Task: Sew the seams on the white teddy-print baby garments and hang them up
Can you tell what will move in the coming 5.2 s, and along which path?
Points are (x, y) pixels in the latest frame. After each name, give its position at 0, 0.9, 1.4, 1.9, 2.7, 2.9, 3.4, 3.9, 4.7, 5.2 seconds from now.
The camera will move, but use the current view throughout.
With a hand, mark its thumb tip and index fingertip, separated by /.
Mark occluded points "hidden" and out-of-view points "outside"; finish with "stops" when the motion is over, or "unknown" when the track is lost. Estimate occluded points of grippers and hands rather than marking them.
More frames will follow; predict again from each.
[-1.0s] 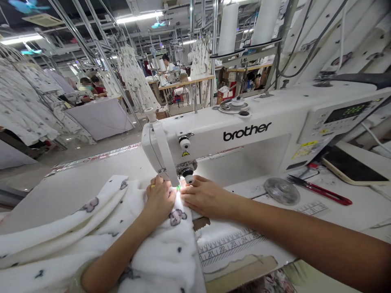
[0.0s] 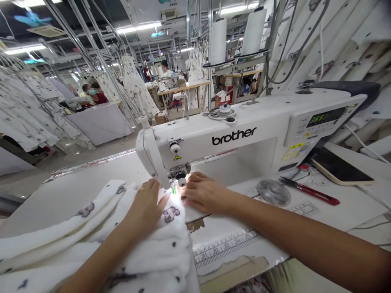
white teddy-print garment: (98, 236) (100, 237) (102, 232) (108, 234) (108, 235) (110, 231) (112, 231) (108, 230) (95, 249) (74, 280)
left hand: (165, 194)/(165, 190) (168, 230)/(183, 223) (174, 219)/(178, 204) unknown
right hand: (184, 203)/(184, 199) (188, 253)/(196, 250) (190, 224)/(189, 227) (183, 205)/(178, 201) (189, 216)/(185, 215) (189, 219)/(187, 217) (187, 216)/(181, 210) (184, 205)/(177, 199) (186, 209)/(187, 202) outside

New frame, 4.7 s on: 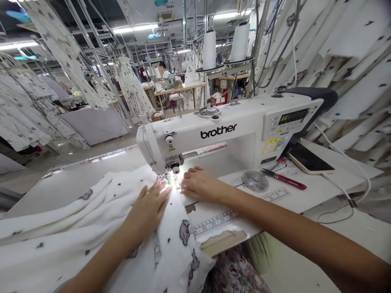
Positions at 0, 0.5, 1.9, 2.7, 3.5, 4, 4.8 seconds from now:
white teddy-print garment: (101, 228) (84, 251) (89, 251) (96, 246) (96, 224) (111, 206) (108, 204)
left hand: (164, 201)/(173, 191) (158, 217)/(165, 206) outside/(180, 276) (172, 291)/(192, 278) (166, 208)/(173, 216) (170, 202)/(176, 190) (162, 201)/(177, 193)
right hand: (180, 196)/(181, 191) (188, 290)/(180, 268) outside (198, 278)/(195, 277) (197, 274)/(196, 268) (188, 263)/(205, 252) (180, 227)/(182, 230)

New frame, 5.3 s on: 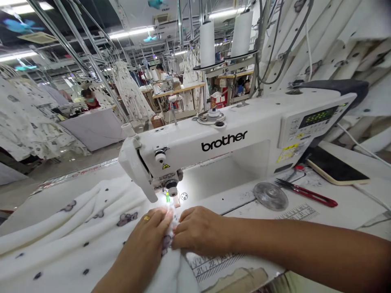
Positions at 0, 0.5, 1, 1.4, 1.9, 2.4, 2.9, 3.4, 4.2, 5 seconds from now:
white teddy-print garment: (92, 238) (90, 236) (88, 237) (87, 231) (91, 235) (95, 234) (86, 234) (87, 232) (81, 234) (77, 230)
left hand: (157, 227)/(176, 213) (156, 222)/(173, 211) (170, 227)/(170, 217) (157, 202)/(145, 217) (167, 221)/(171, 220) (160, 225)/(172, 217) (158, 218)/(172, 206) (160, 221)/(171, 206) (161, 225)/(166, 226) (155, 225)/(165, 226)
right hand: (178, 239)/(180, 247) (176, 220)/(172, 224) (176, 212)/(172, 209) (173, 211)/(174, 213) (180, 218)/(177, 223) (178, 219)/(172, 214) (175, 215)/(172, 208) (179, 229)/(178, 229) unknown

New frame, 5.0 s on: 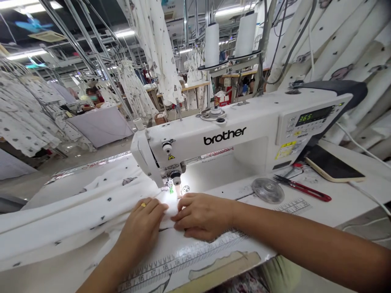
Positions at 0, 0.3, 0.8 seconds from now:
left hand: (159, 213)/(168, 214) (161, 214)/(166, 217) (166, 210)/(173, 207)
right hand: (186, 236)/(180, 234) (185, 234)/(177, 226) (182, 218)/(180, 216)

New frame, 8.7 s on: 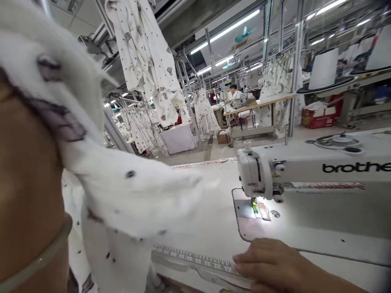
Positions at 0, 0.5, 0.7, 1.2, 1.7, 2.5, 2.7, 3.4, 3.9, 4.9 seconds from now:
white teddy-print fabric piece: hidden (249, 247) (237, 240) (213, 244) (223, 253) (218, 222) (217, 215) (222, 207) (223, 204) (220, 204)
right hand: (259, 292)/(235, 271) (278, 280)/(267, 223) (269, 262)/(274, 252) outside/(253, 285) (284, 279)/(264, 258) (276, 263)/(261, 245) (275, 255)/(264, 239) (272, 234)/(266, 224) (273, 234)/(266, 224) (275, 232)/(268, 226)

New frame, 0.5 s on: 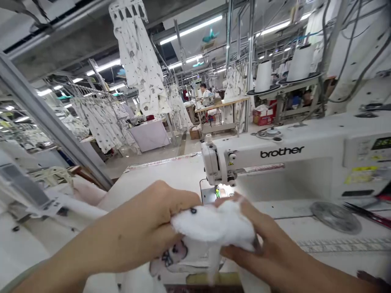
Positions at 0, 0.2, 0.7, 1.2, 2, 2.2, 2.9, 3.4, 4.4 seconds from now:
white teddy-print fabric piece: (205, 232) (198, 228) (178, 237) (190, 242) (186, 214) (185, 208) (190, 199) (190, 196) (188, 196)
left hand: (190, 222)/(189, 240) (167, 247)/(168, 242) (149, 209)/(162, 200) (181, 185)/(187, 183) (206, 223)/(213, 206) (210, 218)/(217, 203) (209, 205)/(221, 197) (208, 202)/(221, 196) (209, 204)/(224, 202)
right hand: (227, 253)/(221, 206) (221, 240)/(226, 230) (218, 275)/(211, 263) (235, 249)/(223, 235) (230, 237)/(221, 225) (230, 231)/(223, 219) (229, 213)/(225, 207) stops

